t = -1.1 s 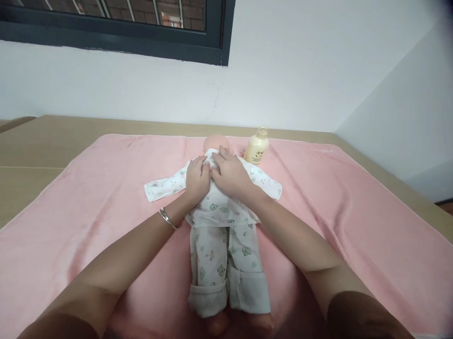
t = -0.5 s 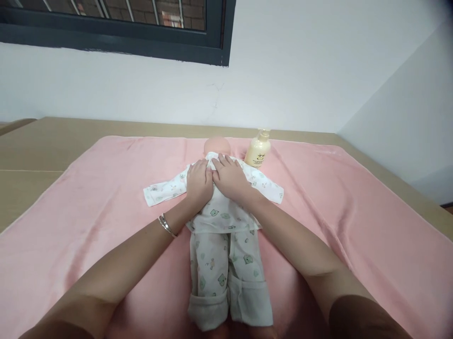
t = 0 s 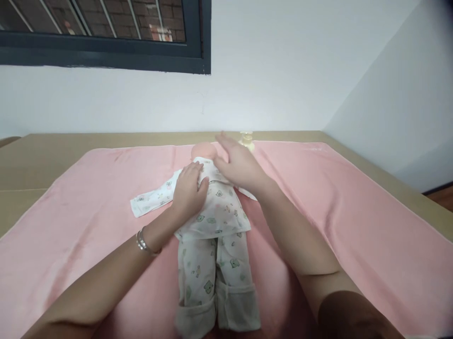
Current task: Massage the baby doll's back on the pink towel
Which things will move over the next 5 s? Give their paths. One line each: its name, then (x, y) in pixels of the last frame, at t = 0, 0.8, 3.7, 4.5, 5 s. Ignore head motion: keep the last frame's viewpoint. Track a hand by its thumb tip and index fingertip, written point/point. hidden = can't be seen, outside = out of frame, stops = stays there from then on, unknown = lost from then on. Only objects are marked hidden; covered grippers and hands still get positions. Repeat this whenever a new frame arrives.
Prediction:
left hand: (206, 177)/(205, 165) (218, 125)/(233, 129) unknown
right hand: (217, 157)/(216, 137) (245, 146)/(240, 135) unknown

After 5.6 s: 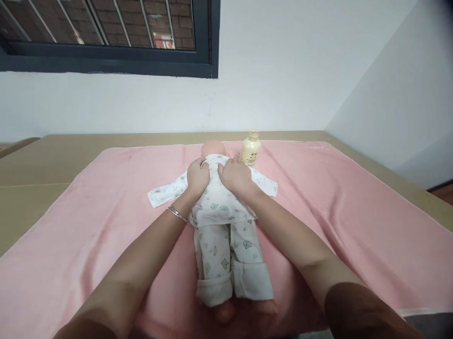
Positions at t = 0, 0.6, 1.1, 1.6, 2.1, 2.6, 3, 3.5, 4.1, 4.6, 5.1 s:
left hand: (205, 164)/(209, 160) (204, 164)/(210, 162) (209, 164)/(209, 171) (211, 167)/(210, 170) (211, 165)/(209, 167) (212, 166)/(208, 161) (211, 167)/(209, 169) (213, 169)/(208, 175) (211, 168)/(210, 163) stops
right hand: (218, 165)/(226, 162) (212, 171)/(216, 158) (217, 168)/(225, 167) (218, 167)/(223, 167) (216, 164)/(222, 161) (218, 169)/(218, 171) (218, 168)/(222, 172) (219, 166)/(224, 171) (217, 165)/(220, 162) (217, 169)/(221, 172) (219, 171)/(223, 176)

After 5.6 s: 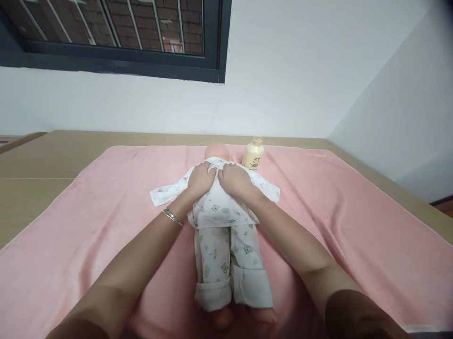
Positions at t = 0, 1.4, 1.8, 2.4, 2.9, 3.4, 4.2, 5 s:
left hand: (213, 168)/(215, 169) (205, 170)/(209, 165) (205, 170)/(209, 165) (205, 170)/(209, 165) (233, 141)/(240, 142) (236, 122)/(247, 129) (203, 127)/(215, 125) (212, 121)/(231, 123)
right hand: (222, 170)/(224, 172) (216, 171)/(213, 163) (216, 170)/(215, 162) (215, 177)/(212, 166) (263, 149)/(265, 133) (256, 148)/(254, 133) (247, 150)/(248, 137) (226, 135)/(222, 115)

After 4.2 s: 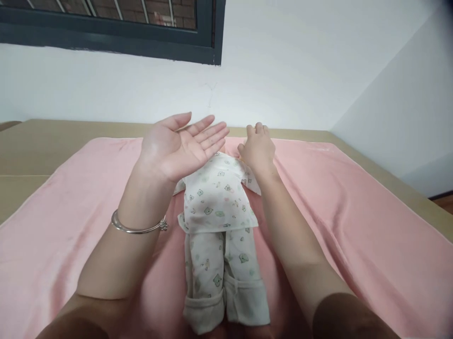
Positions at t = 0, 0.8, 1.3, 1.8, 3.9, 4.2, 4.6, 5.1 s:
left hand: (191, 118)/(207, 116) (198, 111)/(225, 113) (241, 139)/(258, 114) (211, 142)/(220, 113) (208, 134)/(229, 122) (203, 139)/(212, 115) (250, 164)/(263, 136) (204, 161)/(208, 162)
right hand: (244, 145)/(246, 130) (218, 129)/(214, 104) (233, 116)/(227, 94) (170, 199)/(146, 157) unknown

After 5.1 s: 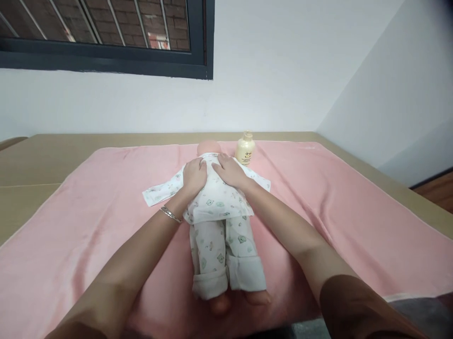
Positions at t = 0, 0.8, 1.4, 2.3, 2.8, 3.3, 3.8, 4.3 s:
left hand: (203, 161)/(207, 163) (201, 165)/(205, 160) (206, 166)/(204, 164) (209, 168)/(203, 173) (210, 168)/(206, 169) (209, 169)/(209, 168) (211, 171)/(210, 167) (210, 171)/(213, 174)
right hand: (212, 165)/(214, 158) (208, 169)/(206, 159) (213, 164)/(219, 159) (214, 165)/(218, 169) (215, 165)/(219, 167) (215, 166)/(216, 164) stops

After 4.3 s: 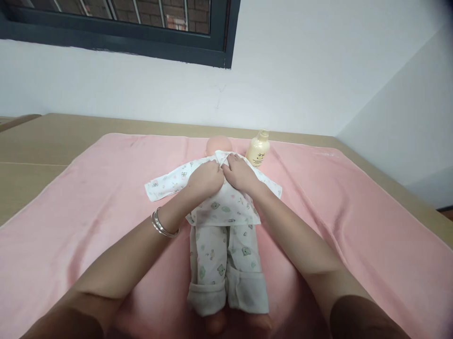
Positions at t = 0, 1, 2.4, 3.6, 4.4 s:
left hand: (218, 169)/(221, 173) (215, 164)/(216, 161) (213, 161)/(211, 164) (217, 166)/(212, 165) (221, 168)/(211, 174)
right hand: (224, 164)/(225, 163) (223, 169)/(221, 167) (221, 169)/(226, 171) (223, 168)/(227, 174) (223, 162)/(226, 168)

